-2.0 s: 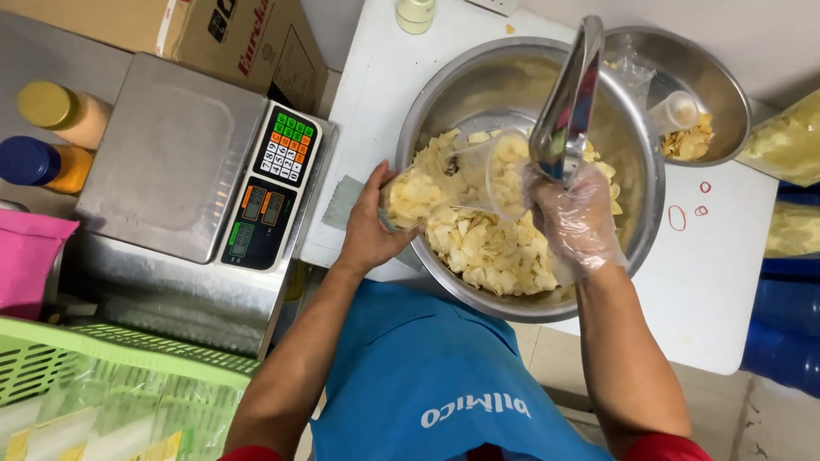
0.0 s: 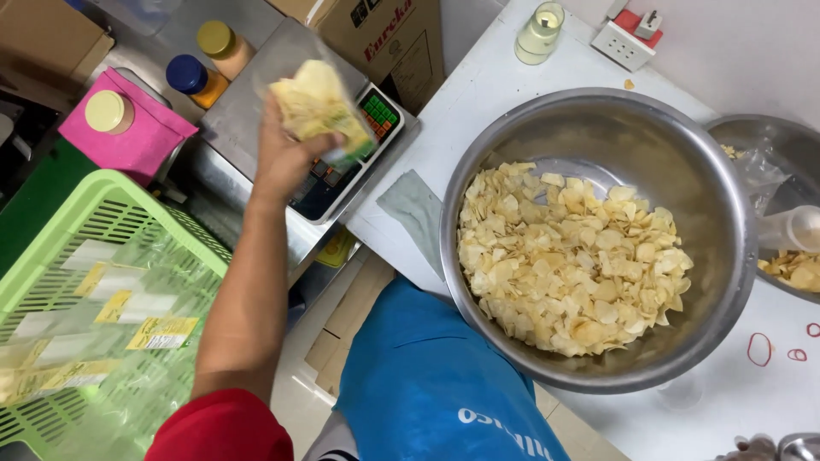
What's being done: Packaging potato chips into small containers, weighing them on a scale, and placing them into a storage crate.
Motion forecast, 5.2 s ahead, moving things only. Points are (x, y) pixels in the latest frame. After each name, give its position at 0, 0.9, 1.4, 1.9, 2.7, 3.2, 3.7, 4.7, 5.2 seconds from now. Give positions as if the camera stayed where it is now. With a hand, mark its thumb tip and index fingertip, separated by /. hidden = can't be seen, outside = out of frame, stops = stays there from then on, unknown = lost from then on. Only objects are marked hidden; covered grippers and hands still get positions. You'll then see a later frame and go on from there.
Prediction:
metal scoop: (799, 448) (616, 210) (571, 187) (537, 191) (568, 226) (603, 221) (657, 168) (535, 191) (580, 181)
clear pouch with yellow-green label: (320, 113) (245, 82) (242, 83) (250, 83) (378, 131) (450, 184) (503, 207) (415, 239) (443, 220)
left hand: (340, 143)/(302, 82) (275, 108)/(196, 57) (267, 116)/(184, 64) (271, 97)/(216, 56) (382, 165)/(341, 102) (447, 217)/(426, 151) (495, 245)/(472, 169) (436, 270)/(375, 214) (446, 253)/(407, 192)
right hand: (768, 426)/(768, 437) (613, 242)/(605, 258) (584, 190)/(605, 198) (555, 192)/(560, 194) (603, 226)/(603, 232) (648, 242)/(636, 236) (710, 181)/(715, 172) (554, 196)/(553, 197) (621, 199)/(613, 206)

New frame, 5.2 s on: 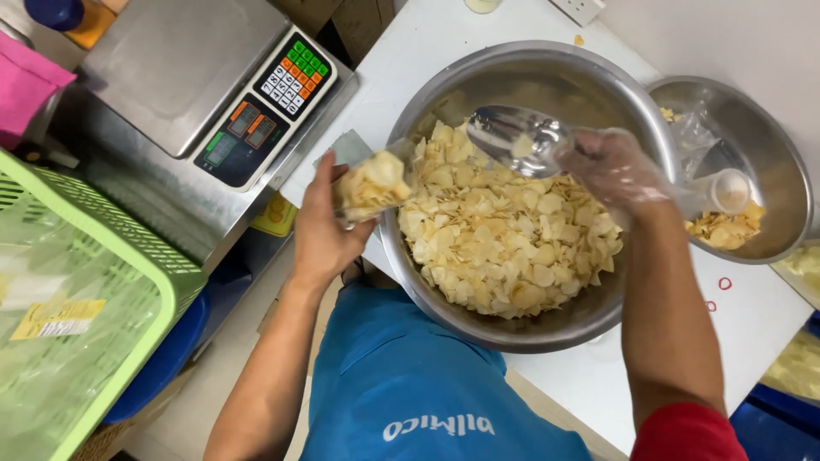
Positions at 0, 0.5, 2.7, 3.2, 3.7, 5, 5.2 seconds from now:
metal scoop: (518, 141) (501, 130) hidden (542, 169) (685, 366) (591, 186) (560, 175)
clear pouch with yellow-green label: (374, 184) (409, 180) outside outside hidden hidden hidden
clear pouch with yellow-green label: hidden hidden (0, 449) (153, 341) (339, 209) (473, 227) (450, 216)
clear plastic funnel cup: hidden hidden hidden hidden (603, 334) (520, 231) (488, 215)
left hand: (377, 221)/(330, 153) (397, 228)/(356, 146) outside unknown
right hand: (557, 161)/(550, 168) (570, 155)/(574, 112) unknown

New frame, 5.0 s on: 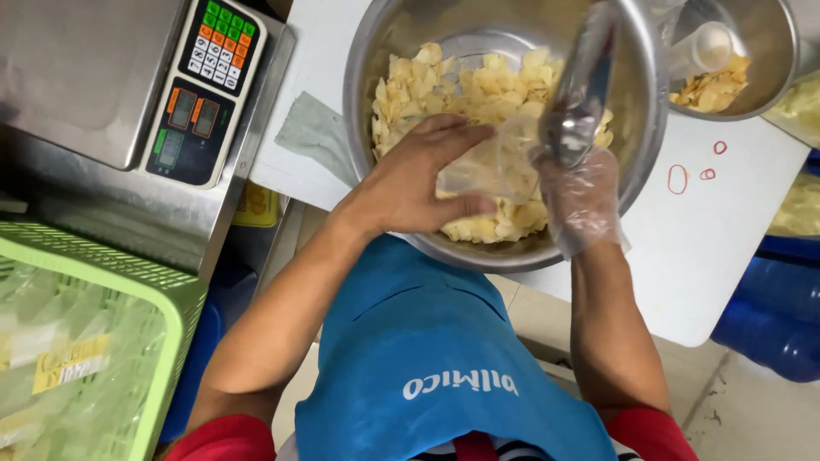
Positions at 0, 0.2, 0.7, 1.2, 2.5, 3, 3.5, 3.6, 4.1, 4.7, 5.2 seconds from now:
metal scoop: (579, 90) (546, 86) (607, 145) (590, 102) (516, 87) (528, 90) (589, 18) (589, 19) (579, 125) (548, 147) (515, 124)
clear pouch with yellow-green label: (469, 166) (441, 162) (328, 131) (378, 130) (378, 141) (406, 128) (466, 112) (464, 111) (399, 120) (396, 135) (393, 131)
clear plastic funnel cup: (515, 159) (479, 151) (341, 118) (366, 123) (366, 140) (410, 116) (482, 92) (481, 94) (398, 104) (393, 119) (392, 116)
left hand: (494, 206)/(496, 131) (471, 191)/(456, 101) (370, 165)/(283, 55) (415, 155)/(331, 66) (415, 157)/(325, 84) (433, 143)/(364, 61) (483, 138)/(440, 47) (482, 137)/(438, 48) (428, 146)/(342, 56) (424, 154)/(335, 73) (423, 154)/(334, 75)
right hand: (534, 154)/(540, 163) (498, 150)/(506, 147) (629, 157)/(643, 171) (590, 118)/(599, 125) (527, 104)/(524, 93) (583, 78)/(574, 61) outside outside (625, 116)/(621, 121) (554, 146)/(552, 147) (543, 121)/(541, 119)

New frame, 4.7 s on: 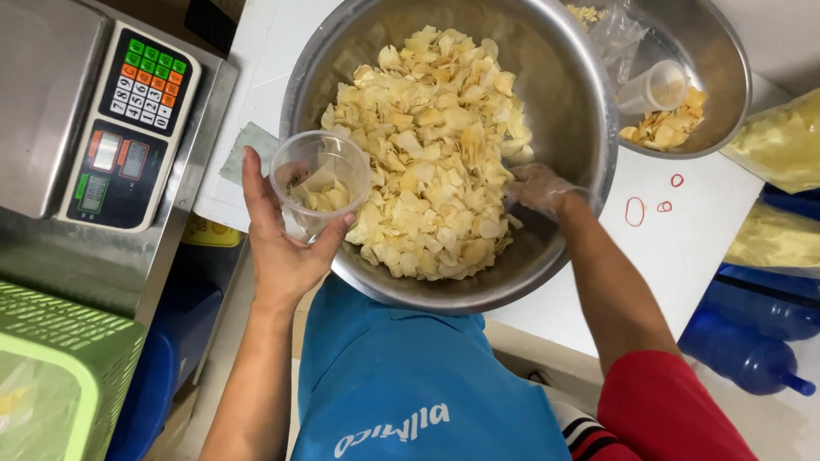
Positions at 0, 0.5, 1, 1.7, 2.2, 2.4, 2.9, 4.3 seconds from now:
metal scoop: (502, 183) (460, 170) (435, 149) (540, 174) (499, 153) (460, 144) (501, 129) (505, 101)
clear pouch with yellow-green label: (315, 202) (313, 197) (401, 175) (324, 196) (307, 207) (307, 211) (342, 192) (432, 226)
clear plastic funnel cup: (322, 175) (321, 174) (420, 151) (333, 175) (308, 188) (311, 193) (353, 169) (465, 213)
left hand: (351, 216)/(239, 146) (351, 215)/(241, 146) (423, 199)/(359, 114) (363, 212)/(248, 142) (340, 221)/(218, 164) (343, 226)/(221, 170) (373, 213)/(278, 136) (450, 247)/(406, 137)
right hand: (507, 183)/(507, 182) (486, 169)/(487, 164) (565, 125)/(519, 117) (572, 189)/(578, 191) (510, 165)/(511, 163) (476, 151)/(476, 152) (544, 140)/(539, 149) (492, 187)/(502, 167)

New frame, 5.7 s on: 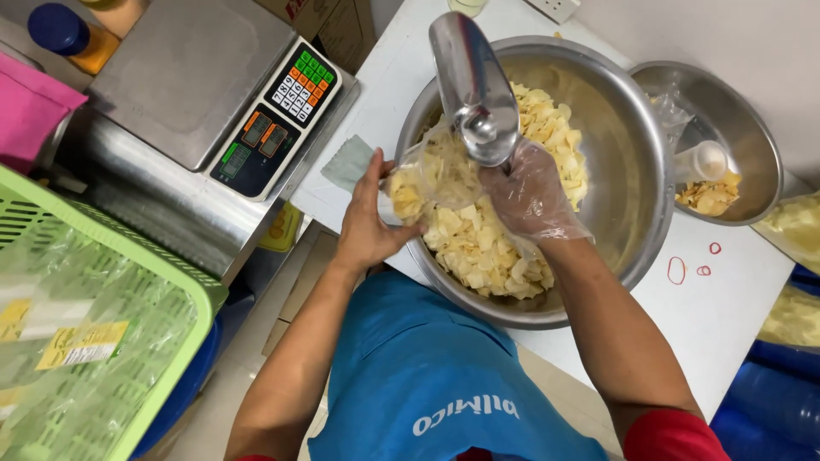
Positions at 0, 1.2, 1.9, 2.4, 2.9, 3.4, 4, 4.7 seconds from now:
metal scoop: (473, 92) (458, 120) (691, 127) (671, 330) (667, 226) (554, 190) (582, 170) (598, 219)
clear pouch with yellow-green label: (413, 192) (411, 198) (402, 195) (397, 178) (408, 176) (382, 191) (410, 181) (448, 172)
clear plastic funnel cup: (448, 169) (445, 192) (598, 189) (620, 317) (634, 299) stops
left hand: (421, 229)/(376, 150) (422, 233)/(389, 156) (421, 221)/(368, 156) (420, 211)/(372, 146) (430, 206)/(384, 143) (406, 219)/(346, 161) (431, 212)/(373, 144) (452, 202)/(425, 120)
right hand: (492, 168)/(486, 176) (483, 189)/(475, 195) (629, 206)/(634, 222) (628, 339)/(630, 341) (672, 255)/(675, 249) (574, 198)/(578, 196) (595, 194)/(589, 200) (635, 225)/(626, 235)

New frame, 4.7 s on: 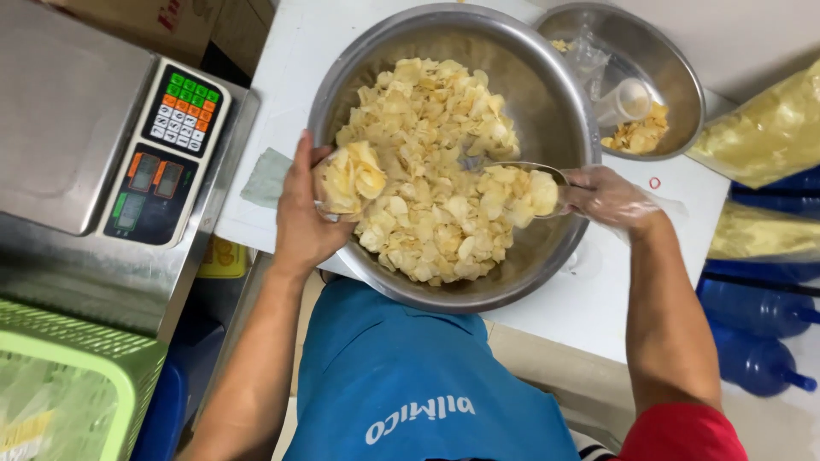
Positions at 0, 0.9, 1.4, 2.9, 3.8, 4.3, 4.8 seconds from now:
metal scoop: (523, 192) (503, 166) (497, 208) (491, 201) (503, 193) (411, 172) (269, 319)
clear pouch with yellow-green label: (348, 181) (401, 177) (326, 148) outside outside (40, 319) (144, 313)
left hand: (363, 210)/(307, 132) (396, 213)/(362, 127) (338, 186)/(271, 101) outside (38, 145)/outside (74, 342)/outside (172, 326)/(140, 292)
right hand: (558, 193)/(552, 203) (554, 162)/(539, 157) (525, 224)/(531, 229) (504, 226)/(504, 217) (515, 203)/(537, 203) (438, 198)/(451, 213) (305, 333)/(289, 285)

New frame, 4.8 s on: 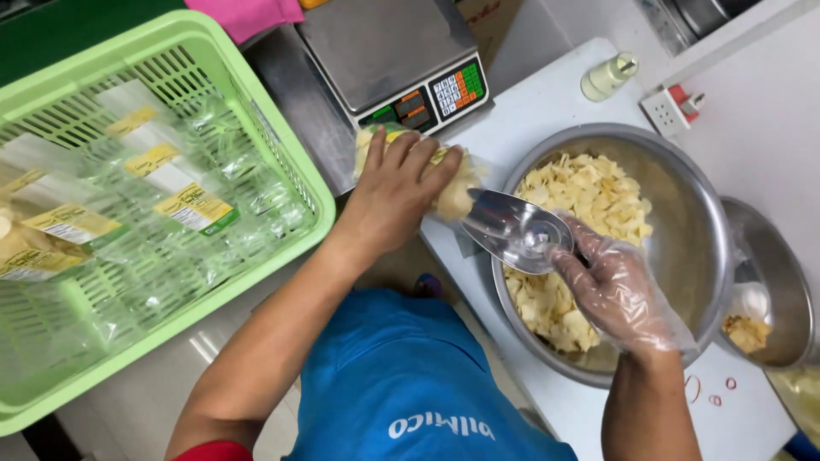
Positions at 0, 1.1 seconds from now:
metal scoop: (516, 232) (582, 258)
clear pouch with yellow-green label: (425, 172) (518, 187)
left hand: (416, 196)/(456, 155) (483, 200)/(538, 153)
right hand: (553, 255)/(549, 218) (603, 281)/(595, 257)

